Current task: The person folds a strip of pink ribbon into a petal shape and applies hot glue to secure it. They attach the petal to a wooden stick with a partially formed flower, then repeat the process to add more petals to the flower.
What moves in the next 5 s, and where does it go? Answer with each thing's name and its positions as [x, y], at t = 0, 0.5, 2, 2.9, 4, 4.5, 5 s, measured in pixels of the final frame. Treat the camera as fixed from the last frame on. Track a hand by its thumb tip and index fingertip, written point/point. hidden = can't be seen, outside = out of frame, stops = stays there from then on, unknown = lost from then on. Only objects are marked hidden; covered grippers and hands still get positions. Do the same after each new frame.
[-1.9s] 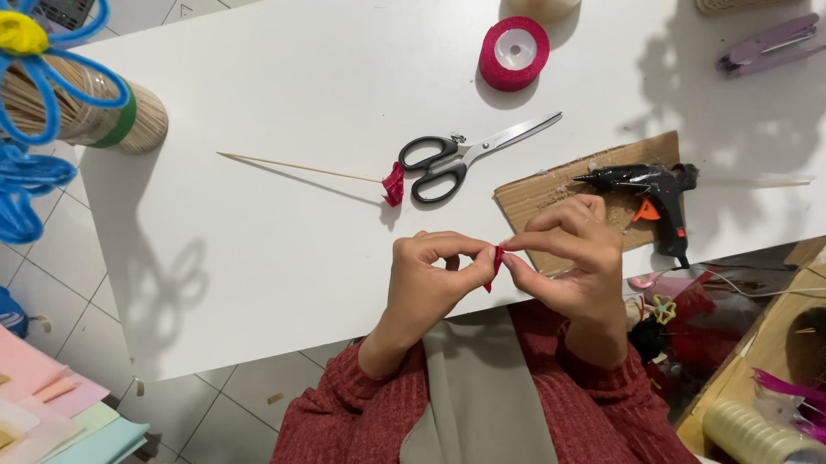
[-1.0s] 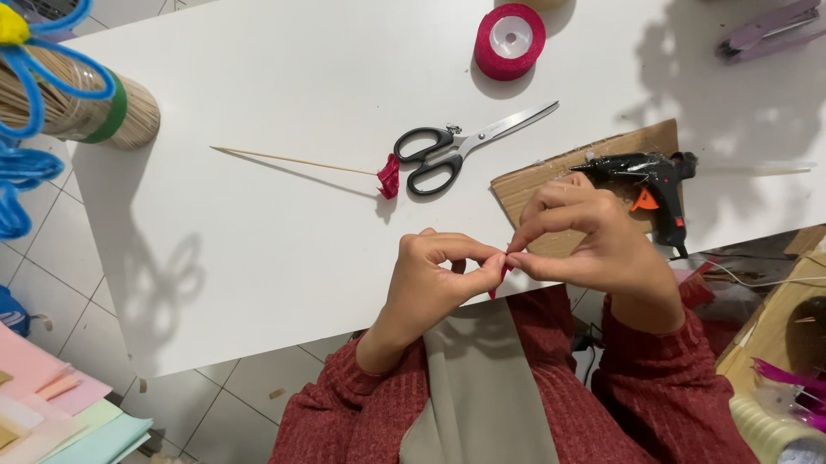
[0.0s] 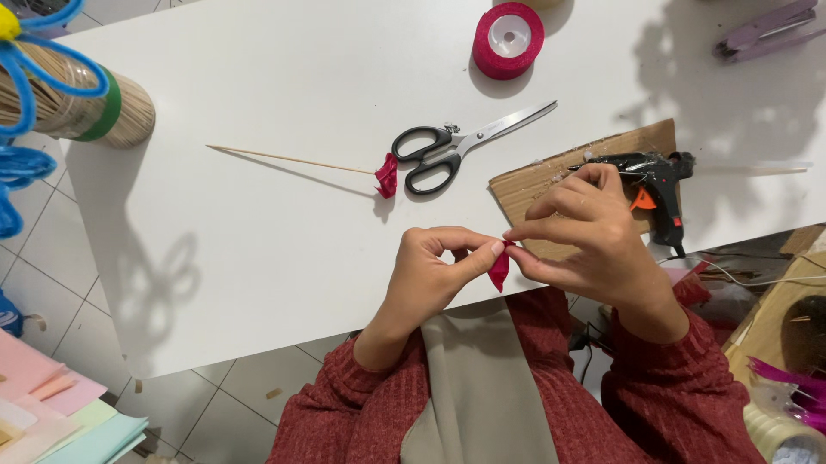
pink ribbon petal: [499, 267] [487, 271] [470, 236] [450, 210] [434, 200] [456, 208] [467, 210]
left hand: [501, 246]/[508, 241] [486, 254]/[495, 251] [462, 235]/[466, 243] [442, 212]/[449, 215] [426, 202]/[434, 209] [446, 209]/[450, 206] [459, 214]/[462, 213]
right hand: [509, 241]/[513, 239] [499, 257]/[510, 254] [541, 186]/[536, 185] [564, 200]/[574, 147] [579, 238]/[578, 228] [522, 224]/[520, 236] [480, 236]/[480, 243]

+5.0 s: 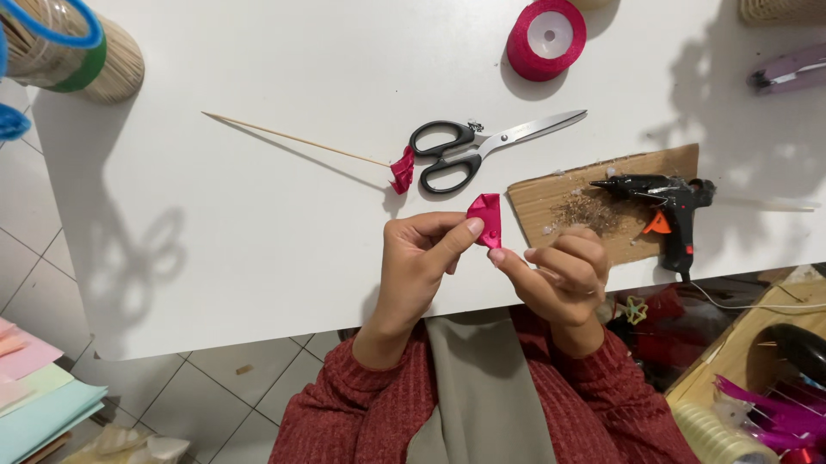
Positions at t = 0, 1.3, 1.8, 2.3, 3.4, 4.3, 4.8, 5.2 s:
pink ribbon petal: [487, 219] [500, 229] [500, 238] [511, 238] [512, 244] [499, 242] [512, 244] [510, 243]
left hand: [478, 222]/[480, 220] [489, 244]/[497, 237] [499, 252]/[495, 254] [497, 258]/[494, 256] [496, 261]/[492, 262] [481, 259]/[477, 266] [495, 273]/[497, 252] [494, 262]/[495, 259]
right hand: [497, 248]/[497, 256] [527, 243]/[547, 228] [519, 263]/[518, 220] [509, 243]/[515, 245] [500, 250]/[509, 252] [516, 249]/[518, 226] [528, 244]/[531, 241] [529, 245]/[537, 252]

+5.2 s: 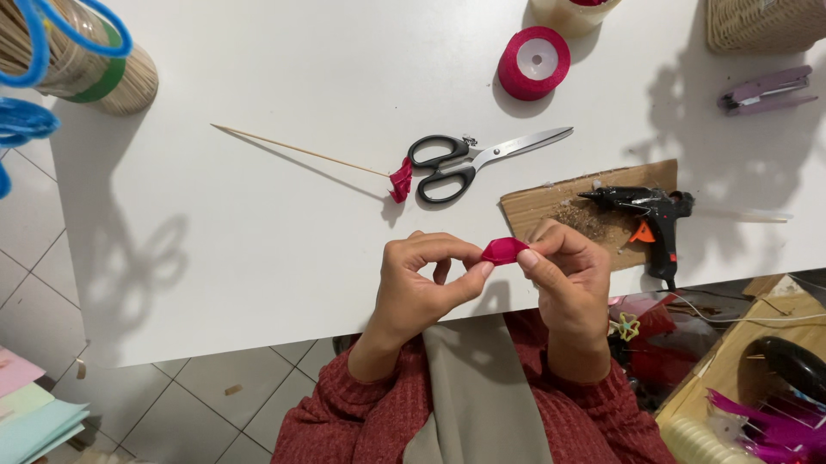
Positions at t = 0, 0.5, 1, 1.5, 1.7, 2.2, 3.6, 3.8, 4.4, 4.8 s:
pink ribbon petal: [503, 250] [502, 252] [536, 239] [509, 249] [479, 231] [502, 238] [551, 255] [556, 264] [560, 269] [563, 271]
black hot glue gun: [648, 208] [648, 208] [648, 208] [648, 208] [648, 208] [648, 208] [711, 309] [702, 324] [687, 314] [693, 309]
left hand: [488, 268]/[489, 264] [485, 259]/[482, 266] [488, 255]/[483, 241] [498, 252]/[497, 250] [471, 237]/[470, 234] [494, 242]/[495, 242] [541, 256]/[542, 256] [545, 265]/[547, 264] [549, 269]/[553, 268] [550, 271]/[556, 275]
right hand: [521, 253]/[529, 260] [560, 281]/[517, 223] [541, 249]/[555, 252] [560, 295]/[595, 289] [701, 246]/[687, 260] [720, 236]/[709, 255] [679, 331]/[676, 300] [664, 359]/[663, 316] [649, 345]/[661, 319] [652, 337]/[665, 313]

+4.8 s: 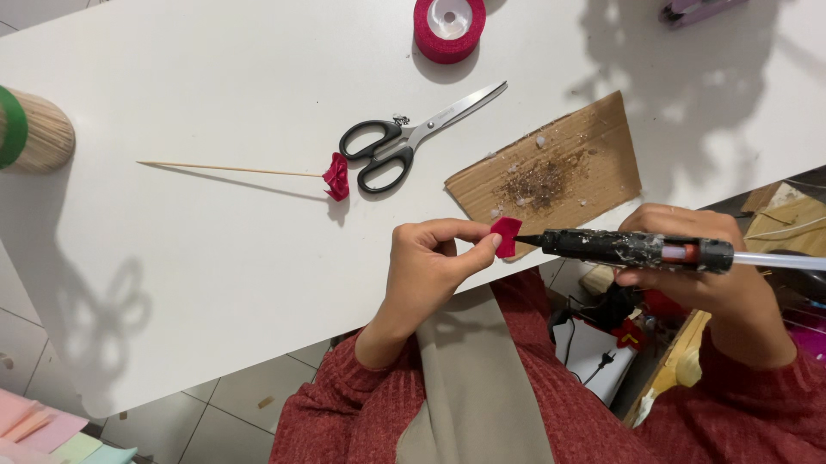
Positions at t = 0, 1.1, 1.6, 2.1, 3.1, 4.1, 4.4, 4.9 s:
pink ribbon petal: [506, 236] [297, 230] [267, 239] [265, 258] [400, 285] [428, 292] [433, 296] [434, 302]
pink ribbon rose on a wooden stick: [336, 175] [336, 175] [336, 175] [329, 179] [492, 271] [511, 284] [500, 285] [501, 280]
black hot glue gun: [638, 250] [613, 142] [581, 170] stops
left hand: [493, 238]/[500, 241] [288, 236]/[291, 237] [260, 246]/[261, 244] [260, 262]/[257, 259] [390, 291]/[381, 296] [415, 296]/[414, 307] [420, 301]/[420, 304] [428, 309]/[426, 307]
right hand: [613, 283]/[626, 255] [615, 153]/[631, 182] [445, 124]/[416, 142] [319, 166]/[306, 184] [447, 258]/[450, 234] [491, 266]/[475, 257] [469, 266]/[465, 262] [481, 259]/[463, 249]

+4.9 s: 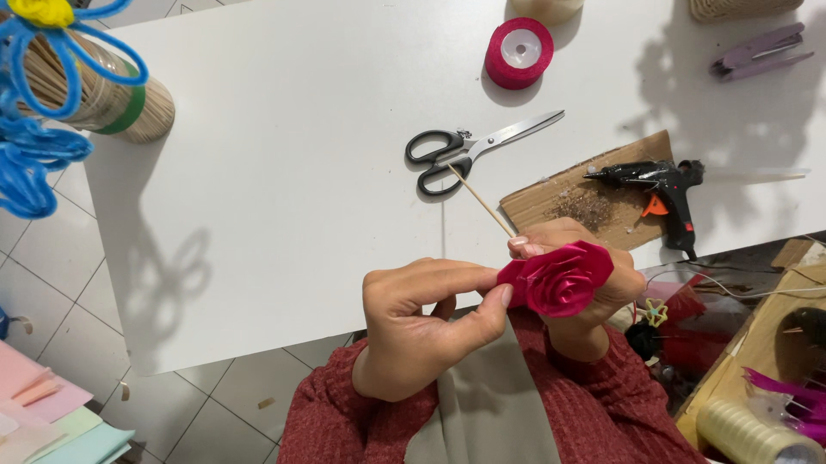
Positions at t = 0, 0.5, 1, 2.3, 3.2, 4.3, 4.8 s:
pink ribbon rose on a wooden stick: [563, 278] [556, 280] [555, 295] [546, 302] [541, 299] [519, 305] [521, 297]
left hand: [505, 288]/[507, 284] [507, 291]/[507, 282] [510, 313]/[515, 289] [517, 308]/[502, 296] [506, 312]/[499, 300] [455, 279]/[474, 312] [464, 277]/[480, 295]
right hand: [548, 255]/[529, 246] [591, 268]/[521, 248] [517, 284]/[526, 272] [508, 299]/[520, 279] [502, 287]/[510, 269] [505, 307]/[494, 283] [507, 292]/[507, 266]

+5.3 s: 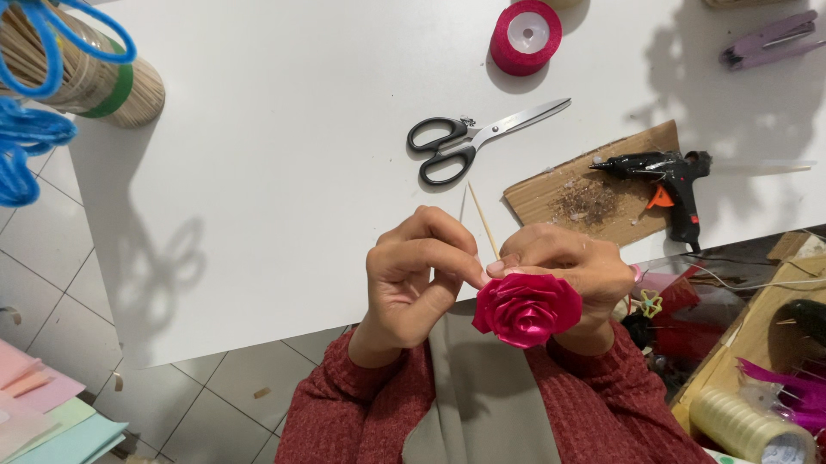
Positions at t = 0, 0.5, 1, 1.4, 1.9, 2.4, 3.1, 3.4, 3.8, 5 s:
pink ribbon rose on a wooden stick: [525, 308] [565, 301] [547, 283] [505, 292] [487, 285] [498, 270] [499, 261] [503, 262] [467, 276] [483, 273]
left hand: [462, 274]/[483, 287] [296, 201]/[303, 202] [452, 254]/[441, 220] [524, 300]/[520, 252] [492, 283]/[495, 249] [478, 267]/[495, 237] [487, 251]/[495, 227] [476, 257]/[498, 229] [473, 258]/[476, 244] [487, 273]/[488, 242]
right hand: [512, 309]/[511, 285] [562, 317]/[543, 274] [507, 279]/[518, 257] [480, 276]/[485, 269] [614, 222]/[588, 236] [598, 267]/[639, 273] [507, 263]/[545, 299] [553, 284]/[627, 284] unknown

